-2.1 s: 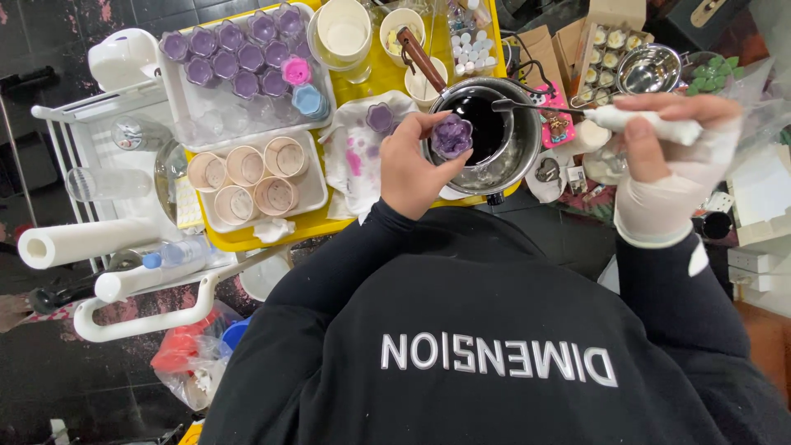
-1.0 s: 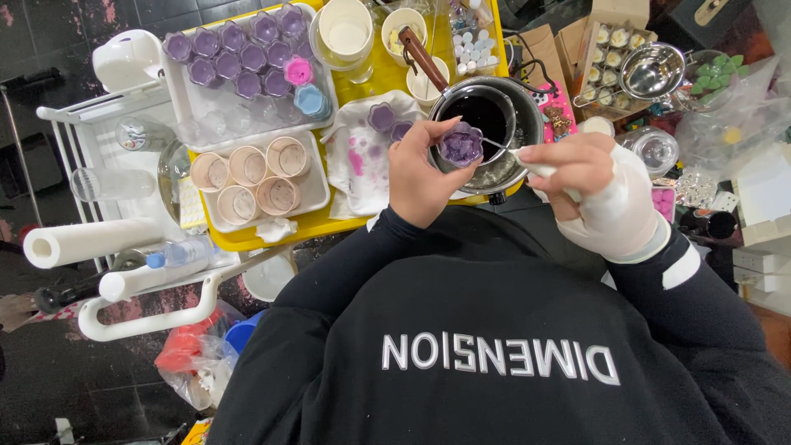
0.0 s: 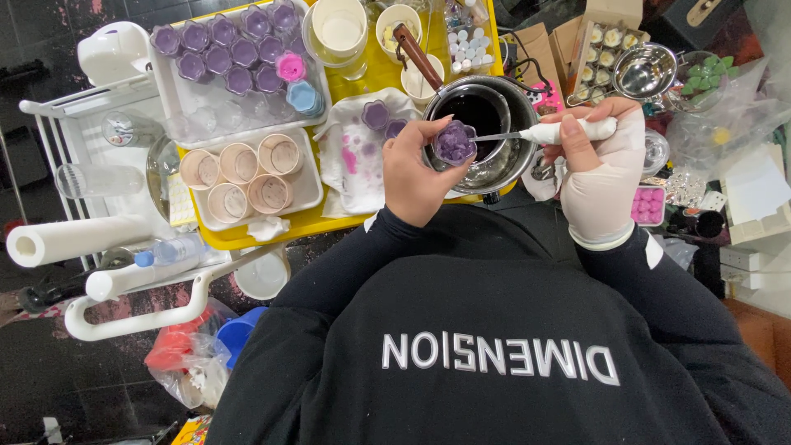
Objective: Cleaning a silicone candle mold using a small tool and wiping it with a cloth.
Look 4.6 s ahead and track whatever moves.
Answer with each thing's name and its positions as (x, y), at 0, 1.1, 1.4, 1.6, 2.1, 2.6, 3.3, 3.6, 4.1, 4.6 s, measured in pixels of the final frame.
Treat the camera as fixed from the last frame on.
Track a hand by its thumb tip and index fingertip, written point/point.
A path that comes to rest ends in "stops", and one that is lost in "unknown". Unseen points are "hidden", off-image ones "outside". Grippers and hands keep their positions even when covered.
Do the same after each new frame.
purple silicone candle mold: (455, 142) (436, 139) (427, 146) (427, 148) (428, 151) (450, 142) (460, 138) (458, 135) (455, 135) (438, 137)
white-handled metal spatula: (534, 133) (555, 110) (512, 139) (511, 137) (540, 126) (572, 140) (527, 145) (532, 139) (538, 136) (551, 122)
left hand: (470, 159)/(449, 123) (454, 152)/(426, 120) (447, 158)/(418, 127) (446, 160)/(418, 129) (451, 163)/(419, 132) (468, 158)/(446, 122) (475, 156)/(455, 121) (475, 154)/(451, 120) (473, 152)/(448, 118) (460, 150)/(427, 119)
right hand: (571, 119)/(592, 119) (590, 99)/(610, 99) (522, 149)/(528, 148) (530, 148)/(534, 151) (558, 135)/(581, 129) (601, 156)/(646, 148) (545, 139)/(573, 136) (563, 123)/(583, 127) (587, 121)/(601, 126) (579, 108)/(596, 113)

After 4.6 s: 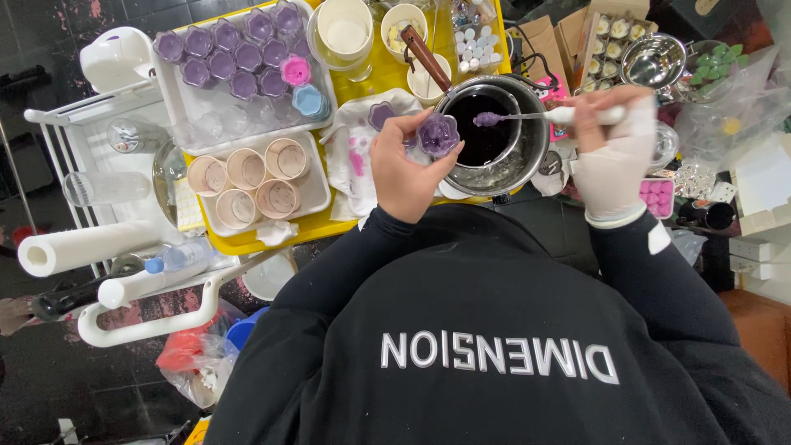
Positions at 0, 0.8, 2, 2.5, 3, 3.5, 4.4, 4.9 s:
purple silicone candle mold: (438, 135) (434, 147) (429, 148) (421, 150) (424, 150) (428, 150) (434, 141) (454, 134)
white-handled metal spatula: (552, 116) (527, 127) (524, 110) (528, 107) (529, 147) (532, 139) (543, 100) (583, 126)
left hand: (460, 147)/(426, 117) (455, 159)/(423, 129) (453, 160)/(419, 130) (444, 161)/(410, 131) (447, 162)/(414, 131) (451, 161)/(417, 131) (456, 156)/(423, 123) (471, 153)/(446, 118)
right hand: (581, 102)/(599, 106) (536, 135)/(545, 131) (537, 90)/(553, 83) (542, 97)/(559, 84) (543, 167)/(552, 154) (557, 168)/(554, 166) (566, 100)/(590, 82) (609, 135)/(638, 131)

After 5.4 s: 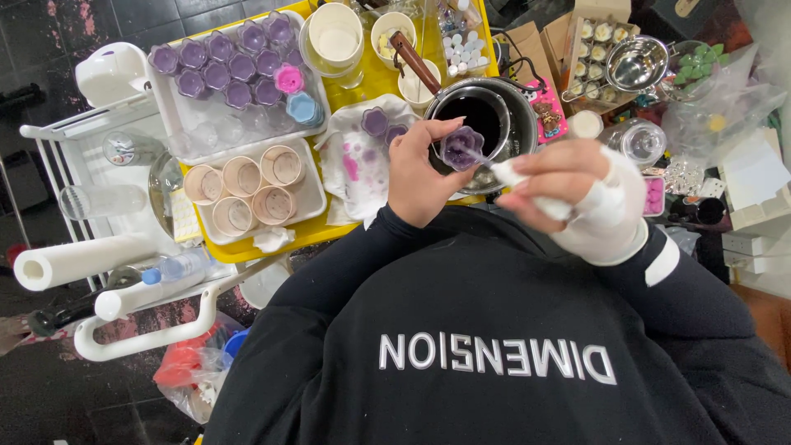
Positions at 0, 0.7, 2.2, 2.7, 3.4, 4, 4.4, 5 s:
purple silicone candle mold: (461, 148) (462, 159) (462, 161) (454, 138) (457, 123) (463, 123) (459, 120) (456, 116)
white-handled metal spatula: (504, 173) (503, 190) (519, 159) (519, 143) (523, 129) (529, 137) (519, 150) (503, 152)
left hand: (471, 170)/(456, 127) (470, 182)/(458, 137) (476, 182)/(460, 139) (466, 164)/(457, 114) (440, 139)/(454, 112) (440, 139)/(462, 111) (436, 128)/(458, 105) (432, 136)/(470, 110)
right hand: (503, 199)/(527, 184) (540, 211)/(538, 211) (519, 201)/(568, 159) (532, 166)/(574, 143) (556, 139)/(573, 124) (556, 163)/(580, 147) (531, 165)/(563, 163) (502, 176)/(540, 177)

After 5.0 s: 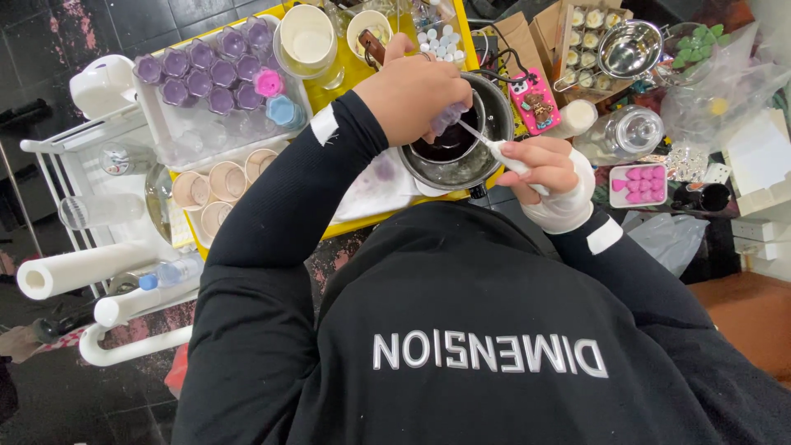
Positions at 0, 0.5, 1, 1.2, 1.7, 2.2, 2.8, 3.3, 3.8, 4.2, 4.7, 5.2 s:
white-handled metal spatula: (494, 148) (509, 162) (491, 146) (511, 141) (525, 128) (498, 140) (509, 147) (506, 150) (495, 154) (508, 133) (504, 137) (498, 140)
left hand: (425, 136)/(461, 108) (425, 118)/(456, 97) (424, 129)/(455, 92) (421, 119)/(453, 89) (421, 113)/(460, 92) (419, 120)/(457, 95) (433, 94)/(447, 95) (436, 95)/(444, 98) (441, 93)/(449, 96) (436, 94)/(453, 93) (426, 91)/(450, 88) (429, 86)/(450, 82)
right hand: (495, 172)/(532, 171) (516, 180)/(552, 181) (491, 173)/(502, 172) (527, 158)/(537, 151) (549, 145)/(558, 137) (506, 164)/(521, 163) (521, 163)/(535, 163) (516, 165)/(529, 166) (505, 165)/(513, 162) (525, 141)/(534, 133) (515, 146)/(523, 140) (516, 147)/(522, 140)

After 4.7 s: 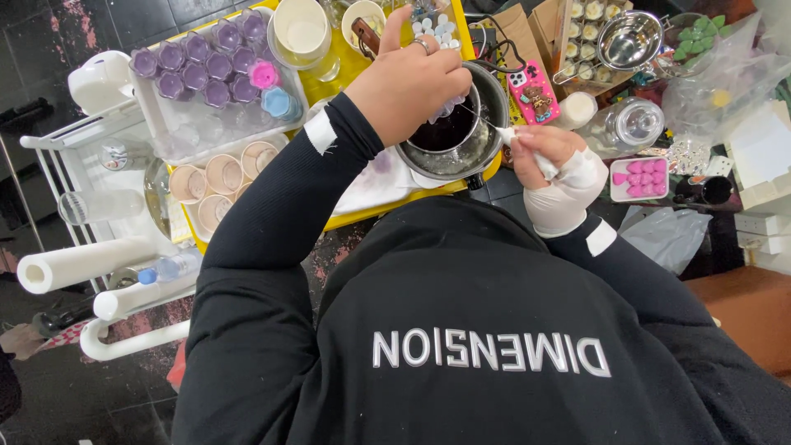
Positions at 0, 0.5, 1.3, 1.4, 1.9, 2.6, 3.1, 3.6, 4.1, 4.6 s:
purple silicone candle mold: (446, 106) (447, 104) (441, 86) (436, 80) (425, 124) (424, 148) (422, 152) (417, 150) (419, 149) (421, 134)
white-handled metal spatula: (504, 133) (499, 137) (496, 146) (506, 143) (494, 149) (523, 126) (532, 107) (554, 111) (564, 102) (563, 97)
left hand: (426, 88)/(450, 84) (429, 83)/(450, 79) (433, 106)/(452, 68) (442, 110)/(445, 63) (407, 118)/(440, 104) (403, 132)/(427, 133) (394, 131)/(421, 133) (392, 140)/(415, 131) (400, 136)/(421, 128) (408, 130)/(424, 113)
right hand: (516, 143)/(524, 137) (516, 144)/(523, 137) (505, 159)/(511, 151) (517, 154)/(524, 147) (491, 159)/(497, 149) (537, 119)/(546, 104) (561, 91)/(579, 81) (586, 86)/(600, 81) (596, 74)/(614, 61) (603, 77)/(620, 74)

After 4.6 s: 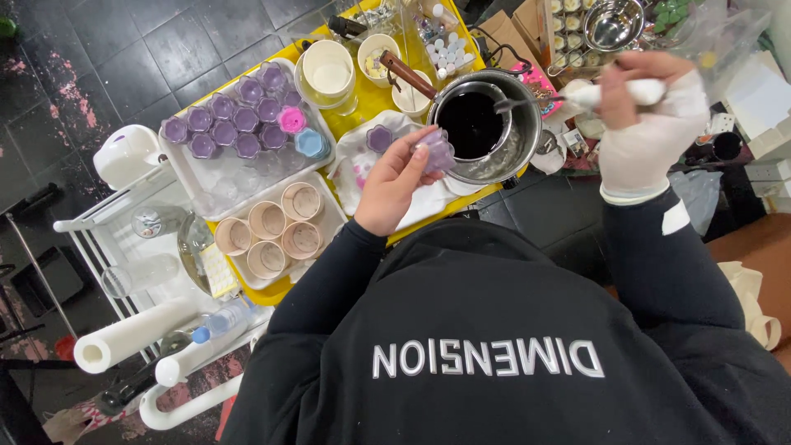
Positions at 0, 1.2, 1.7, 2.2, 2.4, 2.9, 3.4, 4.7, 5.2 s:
purple silicone candle mold: (435, 152) (450, 106) (446, 106) (445, 107) (438, 103) (418, 128) (402, 134) (412, 129) (435, 135)
white-handled metal spatula: (573, 95) (513, 120) (512, 117) (513, 116) (515, 119) (497, 135) (521, 108) (570, 85) (512, 160)
left hand: (422, 151)/(434, 131) (449, 128)/(454, 83) (447, 126)/(450, 82) (448, 127)/(447, 84) (438, 124)/(439, 81) (386, 111)/(408, 95) (371, 118)/(398, 91) (382, 113)/(410, 98) (408, 111)/(439, 101)
right hand: (612, 71)/(629, 64) (535, 126)/(563, 122) (533, 123)/(558, 116) (532, 123)/(558, 119) (532, 125)/(553, 120) (498, 143)/(512, 137) (537, 100)/(558, 90) (640, 55)/(621, 66) (516, 196)/(539, 178)

